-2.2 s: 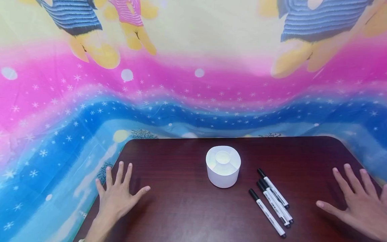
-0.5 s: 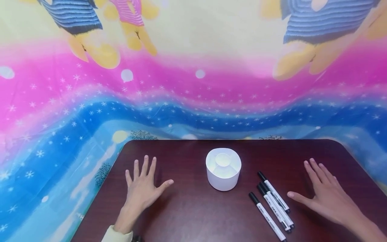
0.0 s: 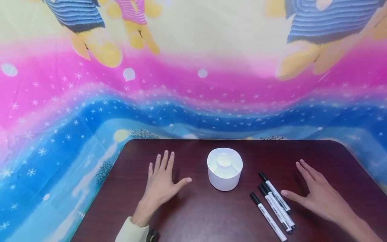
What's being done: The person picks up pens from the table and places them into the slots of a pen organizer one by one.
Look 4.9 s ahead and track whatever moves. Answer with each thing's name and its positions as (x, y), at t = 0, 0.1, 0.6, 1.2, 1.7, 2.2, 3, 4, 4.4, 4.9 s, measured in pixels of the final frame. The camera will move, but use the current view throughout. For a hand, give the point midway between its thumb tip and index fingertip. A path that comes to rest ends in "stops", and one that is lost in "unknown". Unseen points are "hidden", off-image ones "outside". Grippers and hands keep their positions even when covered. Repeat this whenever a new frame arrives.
white marker with black cap: (275, 192) (275, 192) (275, 192) (275, 192) (275, 192) (275, 192) (275, 192) (276, 180) (273, 174) (266, 163)
left hand: (182, 165) (186, 165) (201, 167) (210, 167) (216, 165) (217, 162) (217, 164) stops
right hand: (293, 177) (292, 176) (285, 179) (282, 179) (280, 182) (277, 186) (274, 189) (275, 177) (272, 171) (267, 161)

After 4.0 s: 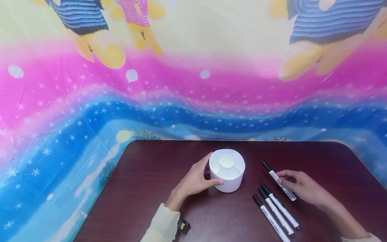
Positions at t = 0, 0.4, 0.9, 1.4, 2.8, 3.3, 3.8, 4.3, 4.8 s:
white marker with black cap: (279, 182) (276, 175) (269, 164) (264, 155) (249, 152) (247, 154) (245, 156) (243, 160) (215, 152)
right hand: (278, 178) (275, 172) (270, 162) (266, 154) (251, 154) (249, 158) (248, 161) stops

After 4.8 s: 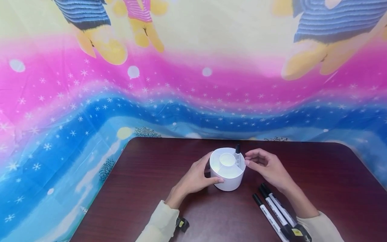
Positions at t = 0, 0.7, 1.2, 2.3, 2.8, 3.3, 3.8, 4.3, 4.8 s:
left hand: (223, 165) (222, 165) (216, 168) (217, 165) stops
right hand: (248, 160) (258, 165) (271, 173) (279, 180) (278, 185) (279, 191) (280, 196) (279, 199) (277, 200)

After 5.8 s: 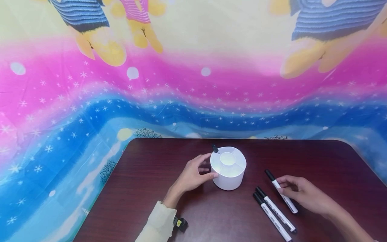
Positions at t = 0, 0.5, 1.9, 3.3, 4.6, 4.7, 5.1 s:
white marker with black cap: (281, 192) (275, 181) (258, 150) (255, 148) (244, 153) (244, 154) (241, 160)
right hand: (279, 187) (274, 177) (261, 150) (257, 148) (248, 154) (248, 154) (250, 152)

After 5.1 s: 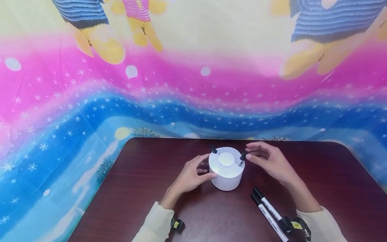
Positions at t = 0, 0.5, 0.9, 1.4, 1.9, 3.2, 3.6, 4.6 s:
white marker with black cap: (242, 159) (237, 149) stops
right hand: (249, 152) (252, 151) (255, 150) (268, 158) (277, 177) (277, 199) (275, 203) (270, 206)

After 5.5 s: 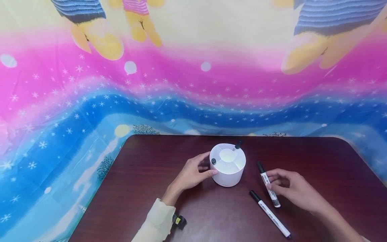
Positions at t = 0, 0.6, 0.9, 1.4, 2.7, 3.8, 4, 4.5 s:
white marker with black cap: (268, 184) (257, 162) (254, 156) (255, 149) (254, 147) (249, 150) (248, 151) (247, 153)
right hand: (268, 181) (258, 160) (257, 155) (257, 150) (257, 149) (252, 152) stops

